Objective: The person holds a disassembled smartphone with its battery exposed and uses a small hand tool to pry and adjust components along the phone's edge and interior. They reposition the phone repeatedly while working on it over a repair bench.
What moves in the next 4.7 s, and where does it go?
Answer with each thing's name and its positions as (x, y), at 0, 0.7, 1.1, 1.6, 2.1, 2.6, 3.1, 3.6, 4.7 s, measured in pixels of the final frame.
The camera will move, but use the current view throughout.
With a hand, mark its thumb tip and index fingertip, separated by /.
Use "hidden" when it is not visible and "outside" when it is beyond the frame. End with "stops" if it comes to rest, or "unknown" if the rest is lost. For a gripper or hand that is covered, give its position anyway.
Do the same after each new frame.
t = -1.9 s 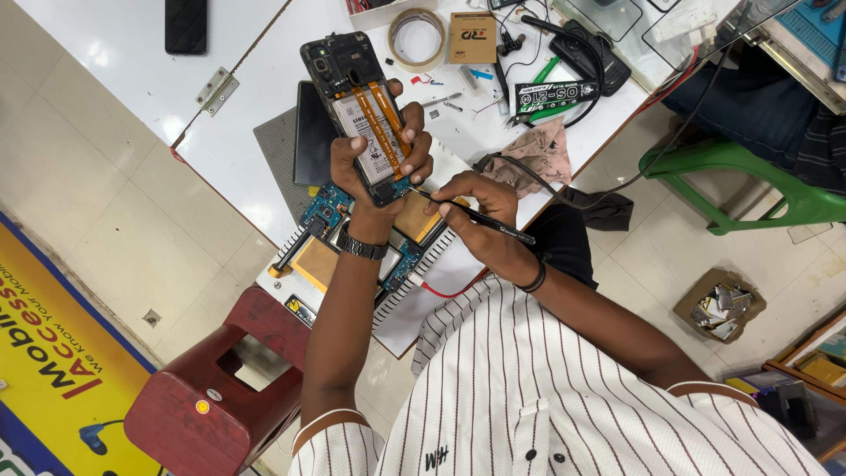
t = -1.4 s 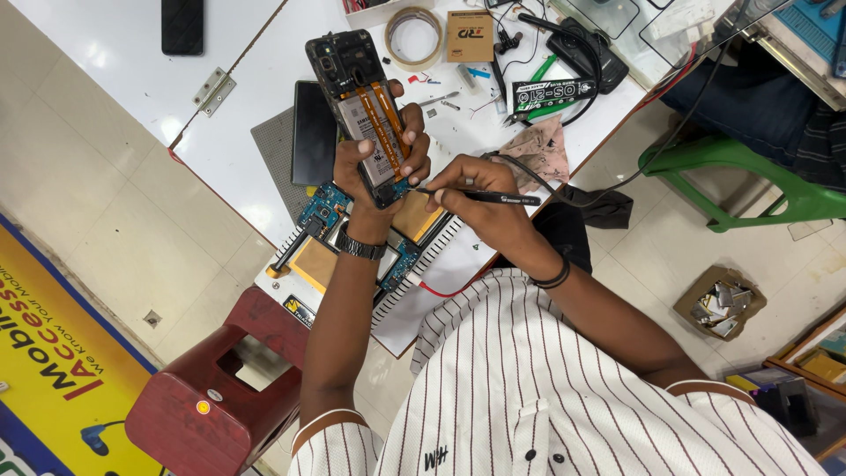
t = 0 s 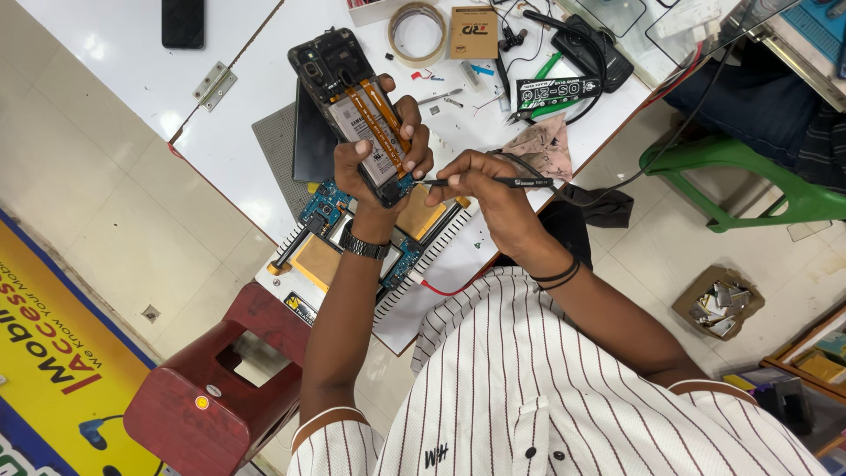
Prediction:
disassembled smartphone with exposed battery: (357, 116) (357, 114) (358, 116) (360, 117) (360, 116) (370, 116) (380, 115) (381, 115) (388, 117)
left hand: (363, 143)/(390, 81) (362, 140)/(391, 79) (361, 143)/(390, 80) (370, 146)/(393, 81) (362, 139)/(396, 83) (367, 136)/(404, 85) (375, 132)/(416, 90) (381, 130)/(418, 88) (386, 133)/(422, 92)
right hand: (457, 177)/(443, 182) (463, 182)/(444, 183) (462, 182)/(442, 183) (458, 177)/(445, 183) (442, 189)/(435, 185) (445, 197)/(434, 185) (447, 204)/(435, 192) (447, 186)/(436, 181) (455, 201)/(440, 187)

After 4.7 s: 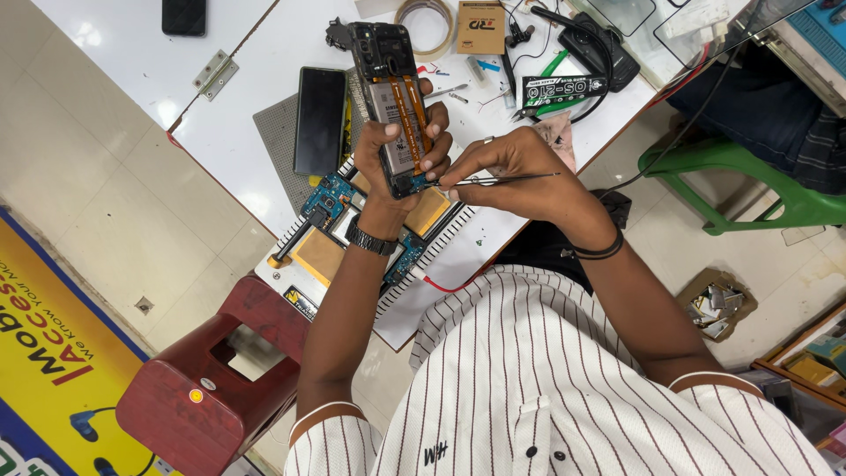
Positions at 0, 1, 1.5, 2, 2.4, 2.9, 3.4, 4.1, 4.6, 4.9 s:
disassembled smartphone with exposed battery: (394, 110) (381, 110) (377, 107) (382, 107) (378, 109) stops
left hand: (391, 126)/(428, 86) (384, 126)/(418, 84) (381, 123)/(414, 82) (385, 124)/(422, 84) (378, 124)/(416, 83) (376, 123)/(414, 82) (376, 124)/(415, 82) stops
right hand: (459, 197)/(444, 182) (446, 194)/(433, 188) (451, 187)/(450, 180) (456, 196)/(451, 191) (448, 190)/(445, 180) (455, 174)/(442, 174) (461, 183)/(460, 171) (465, 196)/(458, 173) (465, 193)/(460, 173) (468, 181)/(463, 177)

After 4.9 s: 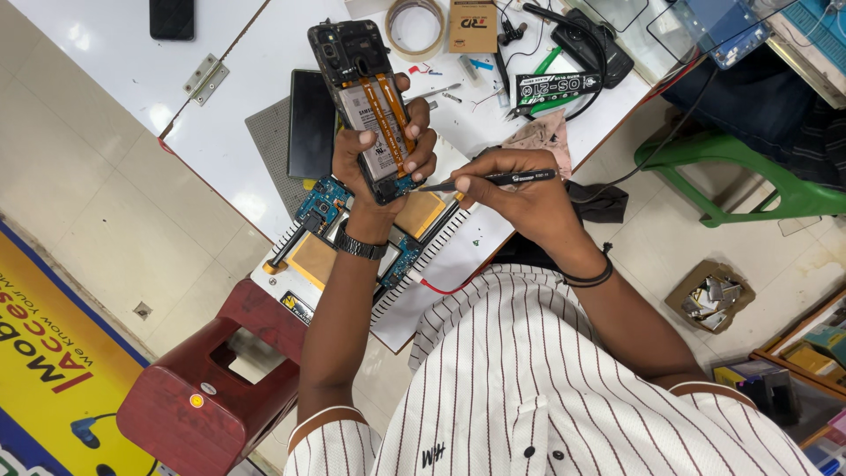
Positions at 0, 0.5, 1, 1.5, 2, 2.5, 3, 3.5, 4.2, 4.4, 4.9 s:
right hand: (461, 182)/(456, 179) (464, 179)/(459, 177) (461, 172)/(463, 178) (455, 175)/(458, 175) (458, 189)/(453, 175) (461, 194)/(455, 182) (460, 194)/(454, 185) (462, 204)/(451, 204) (453, 196)/(449, 185) (455, 201)/(446, 184) (458, 206)/(443, 191)

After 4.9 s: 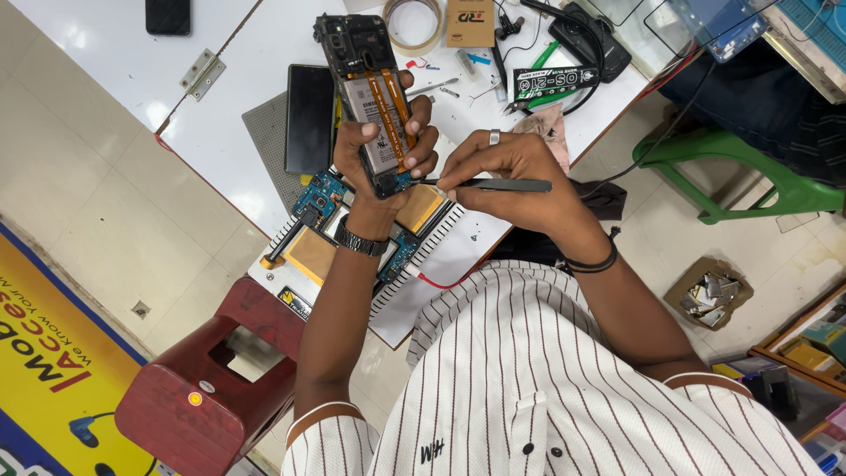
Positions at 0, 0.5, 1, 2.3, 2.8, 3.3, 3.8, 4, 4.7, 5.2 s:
black tweezers: (486, 184) (487, 185) (488, 187) (489, 180) (488, 166) (487, 170) (491, 179) (491, 178) (491, 167) (490, 169)
right hand: (457, 201)/(441, 185) (451, 202)/(441, 186) (444, 190)/(439, 185) (454, 198)/(441, 182) (447, 181)/(451, 170) (447, 180)/(445, 170) (444, 195)/(441, 181) (449, 195)/(441, 184) (461, 173)/(467, 168) (500, 153)/(470, 163)

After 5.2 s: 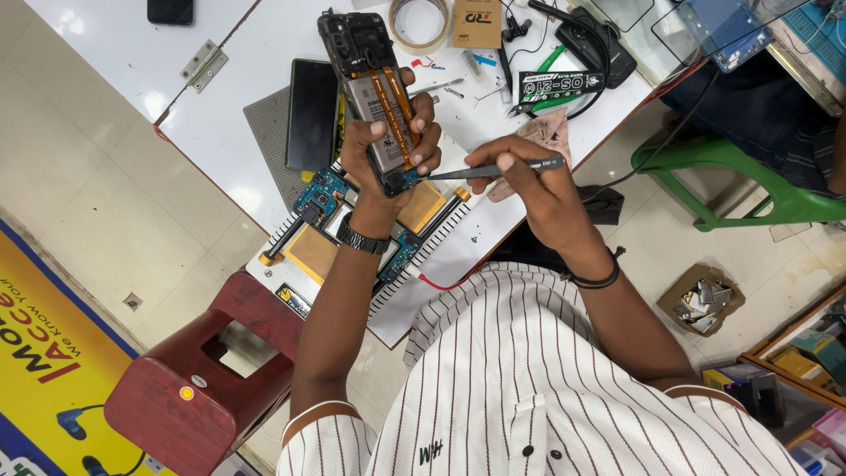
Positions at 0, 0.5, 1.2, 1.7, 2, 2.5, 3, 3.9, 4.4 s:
black tweezers: (494, 171) (496, 174) (499, 189) (499, 189) (497, 187) (497, 185) (479, 186) (475, 194) (470, 192)
left hand: (378, 125)/(411, 74) (381, 127)/(412, 77) (367, 126)/(420, 82) (370, 128)/(422, 83) (378, 132)/(421, 84) (394, 139)/(423, 85) (373, 142)/(409, 87) (373, 140)/(412, 91) (368, 137)/(406, 98)
right hand: (505, 155)/(474, 165) (486, 182)/(482, 165) (493, 195)/(503, 183) (491, 193)/(500, 182) (488, 191)/(497, 181) (489, 190)/(495, 178) (478, 194)/(473, 186) (477, 199)/(474, 191) (474, 207)/(466, 190)

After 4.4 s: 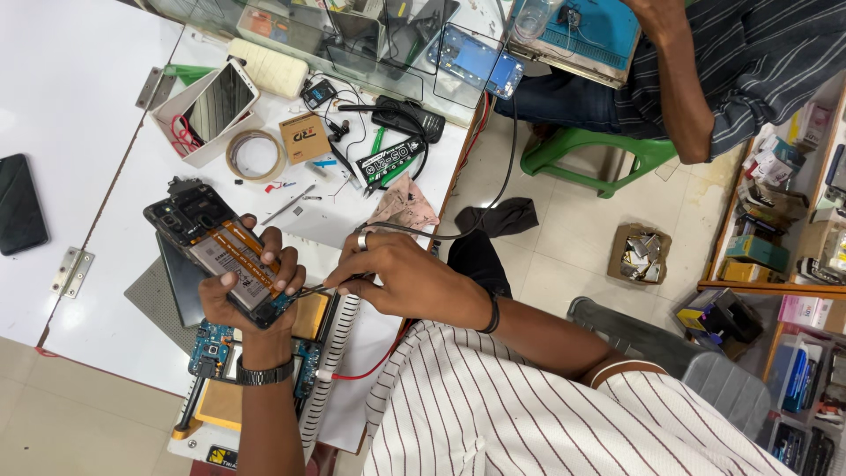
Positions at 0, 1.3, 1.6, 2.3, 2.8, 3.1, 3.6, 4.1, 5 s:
black tweezers: (333, 284) (329, 288) (329, 291) (324, 292) (320, 294) (320, 291) (317, 294) stops
right hand: (342, 295)/(329, 284) (327, 300)/(329, 286) (333, 298)/(330, 291) (323, 301)/(330, 286) (328, 303)/(323, 295) (322, 303)/(324, 283) (326, 303)/(328, 292) (335, 304)/(322, 293) (335, 301)/(319, 299)

